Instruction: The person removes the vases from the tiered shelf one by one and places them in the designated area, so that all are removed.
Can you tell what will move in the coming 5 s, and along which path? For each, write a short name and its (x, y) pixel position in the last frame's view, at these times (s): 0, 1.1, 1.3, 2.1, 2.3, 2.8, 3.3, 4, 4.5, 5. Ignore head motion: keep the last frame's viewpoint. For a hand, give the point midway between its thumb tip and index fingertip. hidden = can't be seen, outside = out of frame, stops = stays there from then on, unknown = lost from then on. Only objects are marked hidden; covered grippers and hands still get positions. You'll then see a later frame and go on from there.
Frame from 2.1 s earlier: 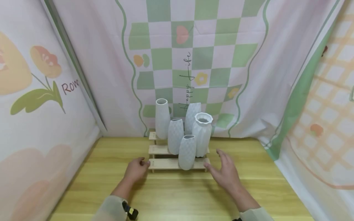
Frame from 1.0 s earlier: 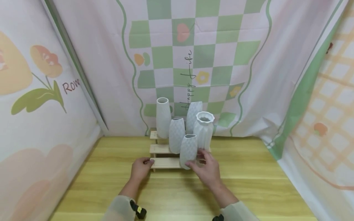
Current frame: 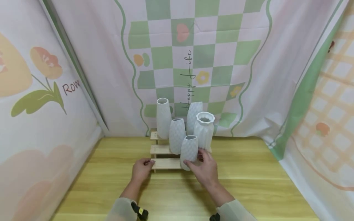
small white diamond-textured vase: (189, 153) (200, 158) (202, 158) (214, 157) (216, 156) (223, 153) (226, 150) (228, 146) (227, 144) (226, 144)
right hand: (197, 156) (208, 161) (211, 162) (222, 160) (224, 159) (232, 156) (234, 152) (236, 148) (235, 146) (234, 146)

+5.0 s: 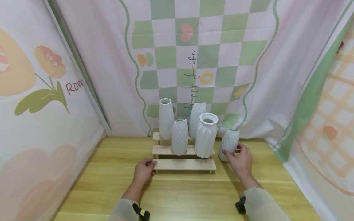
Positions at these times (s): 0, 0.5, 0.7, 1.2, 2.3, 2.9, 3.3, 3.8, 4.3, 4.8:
right hand: (238, 147) (238, 148) (238, 148) (240, 147) (231, 145) (219, 142) (214, 140) stops

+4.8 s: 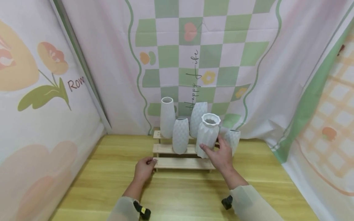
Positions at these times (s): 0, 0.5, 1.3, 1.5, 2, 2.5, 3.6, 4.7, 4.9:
white ribbed vase with flared rim: (208, 136) (210, 138) (212, 143) (214, 144) (218, 147) (222, 150) (232, 154) (244, 156) (246, 156)
right hand: (214, 139) (215, 142) (219, 147) (220, 148) (223, 151) (228, 153) (239, 158) (251, 160) (253, 159)

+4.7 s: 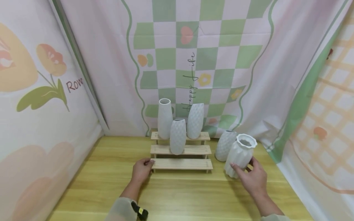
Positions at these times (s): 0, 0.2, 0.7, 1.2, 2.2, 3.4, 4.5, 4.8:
white ribbed vase with flared rim: (240, 156) (242, 156) (245, 155) (246, 153) (246, 148) stops
right hand: (246, 159) (248, 159) (251, 158) (252, 156) (252, 152) (253, 150) (246, 156) (236, 155)

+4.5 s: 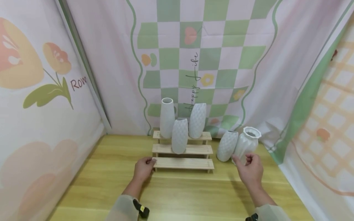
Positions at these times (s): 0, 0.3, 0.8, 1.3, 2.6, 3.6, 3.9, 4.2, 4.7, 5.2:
right hand: (247, 156) (238, 156) (224, 155) (214, 153) (196, 144) (187, 138) stops

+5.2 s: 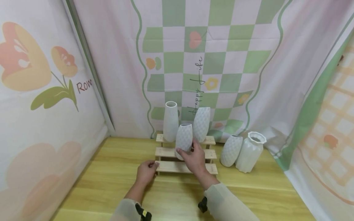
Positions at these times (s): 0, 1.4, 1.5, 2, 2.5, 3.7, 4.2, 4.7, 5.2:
small white diamond-textured vase: (184, 142) (191, 151) (193, 151) (199, 152) (206, 153) (221, 157) (228, 160) (231, 162) (231, 163)
right hand: (190, 143) (197, 153) (199, 153) (205, 153) (212, 155) (229, 160) (235, 161) (238, 162) (238, 163)

